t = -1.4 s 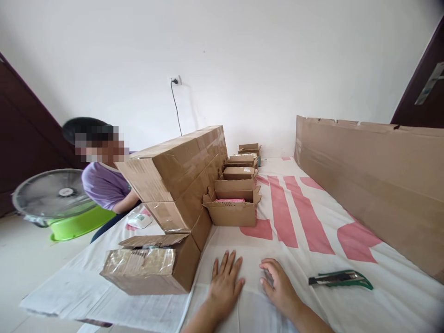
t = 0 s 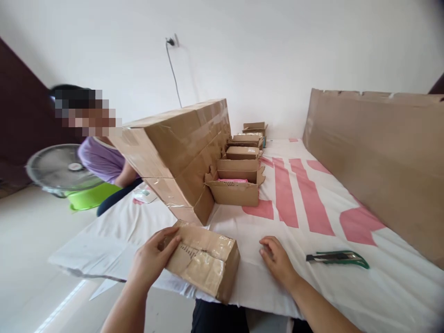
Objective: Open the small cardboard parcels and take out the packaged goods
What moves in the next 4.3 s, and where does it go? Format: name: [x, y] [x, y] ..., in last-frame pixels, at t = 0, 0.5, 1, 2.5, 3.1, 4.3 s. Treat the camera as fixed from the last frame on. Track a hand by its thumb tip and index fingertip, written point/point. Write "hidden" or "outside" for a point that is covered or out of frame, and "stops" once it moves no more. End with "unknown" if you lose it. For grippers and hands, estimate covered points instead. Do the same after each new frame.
small taped cardboard parcel: [203, 261] [265, 276] [276, 279] [272, 276] [274, 277] [274, 279]
green utility knife: [338, 258] [343, 257] [322, 236] [332, 245] [327, 263] hidden
left hand: [178, 234]/[176, 230] [230, 259]/[230, 236] [234, 261]/[227, 231] [230, 259]/[224, 246] [228, 262]/[234, 248] [227, 267]/[233, 252]
right hand: [263, 250]/[260, 244] [319, 253]/[313, 244] [324, 242]/[319, 227] [339, 249]/[325, 236] [316, 240]/[310, 233] [260, 263]/[259, 270]

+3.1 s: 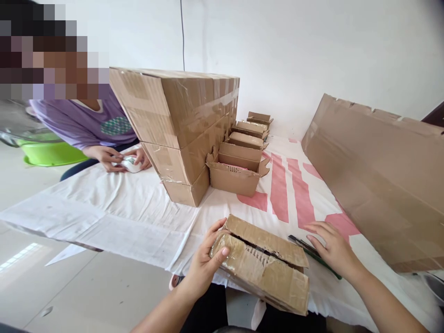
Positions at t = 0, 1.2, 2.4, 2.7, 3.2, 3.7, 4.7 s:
small taped cardboard parcel: [261, 264] [261, 267] [261, 267] [258, 269] [259, 278] [259, 280] [263, 262]
green utility knife: [316, 256] hidden hidden hidden [328, 261] stops
left hand: [227, 245]/[231, 233] [226, 249]/[231, 237] [227, 248]/[231, 237] [211, 271]/[222, 267] [231, 275]/[242, 252] [243, 278]/[243, 257] [242, 256]/[245, 239]
right hand: [308, 235]/[302, 229] [262, 250]/[259, 255] [271, 245]/[259, 245] [264, 272]/[258, 245] [260, 251]/[258, 253] [277, 246]/[277, 256] [366, 310]/[361, 304]

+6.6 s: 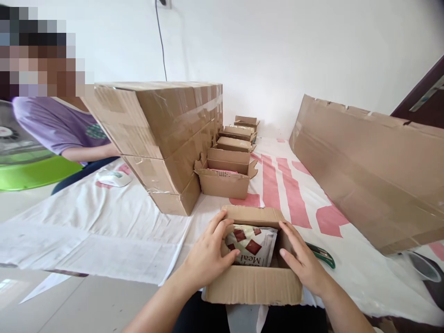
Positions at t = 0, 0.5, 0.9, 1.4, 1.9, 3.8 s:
small taped cardboard parcel: [253, 257] [254, 258] [254, 258] [252, 259] [255, 259] [248, 235]
white Meal packet with red squares: [251, 246] [251, 246] [251, 246] [251, 246] [256, 245] [250, 166]
left hand: [232, 249]/[234, 226] [227, 249]/[237, 232] [218, 236]/[226, 235] [207, 248]/[217, 230] [225, 228]/[231, 223] [243, 154]/[238, 155]
right hand: [282, 249]/[280, 224] [288, 249]/[282, 228] [288, 250]/[282, 229] [289, 249]/[283, 228] [289, 250]/[283, 230] [254, 170]/[259, 158]

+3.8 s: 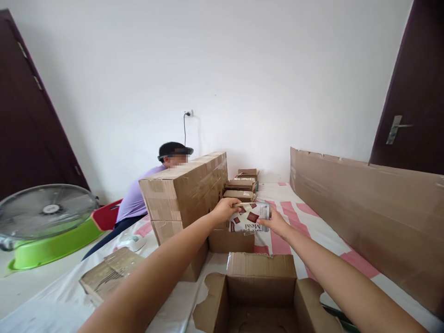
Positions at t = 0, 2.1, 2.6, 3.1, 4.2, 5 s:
small taped cardboard parcel: [258, 296] [230, 259] [238, 250] [237, 249] [237, 226] [238, 218]
white Meal packet with red squares: [250, 217] [235, 302] [239, 287] [239, 281] [233, 245] [235, 243]
left hand: [244, 206]/[241, 208] [220, 314]/[203, 291] unknown
right hand: [255, 220]/[258, 208] [251, 310]/[256, 284] [253, 312]/[259, 284] [240, 310]/[227, 303] [237, 257]/[226, 247] outside/[229, 306]

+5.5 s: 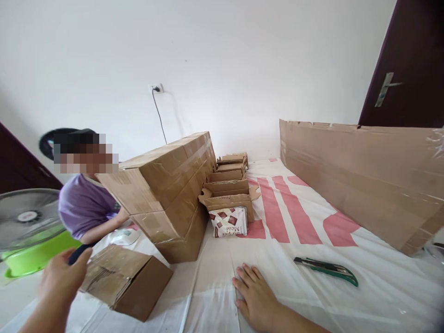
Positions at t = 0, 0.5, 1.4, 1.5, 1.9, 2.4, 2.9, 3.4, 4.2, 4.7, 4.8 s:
green utility knife: [327, 269] [327, 269] [317, 265] [318, 266] [304, 243] [266, 276] [271, 278] [317, 279] [341, 280] [330, 257] [325, 259]
small taped cardboard parcel: [125, 281] [178, 285] [266, 292] [266, 294] [271, 291] [272, 294] [274, 296] [279, 291] [277, 291] stops
right hand: [235, 303]/[231, 280] [239, 293]/[236, 272] [323, 269]/[316, 259] [326, 271]/[317, 261] [307, 250]/[302, 236] [276, 275]/[260, 275] [282, 280]/[266, 279] [342, 286]/[312, 282] [370, 287]/[335, 285] [346, 264]/[328, 252] [339, 266]/[324, 254]

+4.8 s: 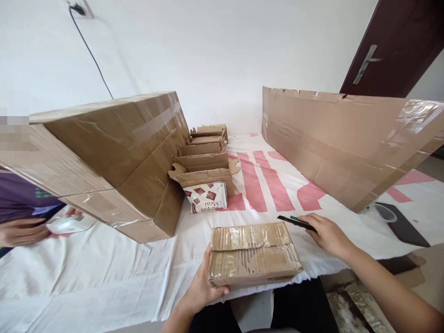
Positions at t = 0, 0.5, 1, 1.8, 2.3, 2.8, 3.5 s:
green utility knife: [298, 223] [294, 226] [277, 216] stops
right hand: [308, 227]/[297, 219] [293, 228]/[287, 223] [281, 243]/[276, 251] [292, 242]/[291, 253] [296, 242]/[298, 250] [294, 236]/[298, 244] [287, 238]/[277, 248]

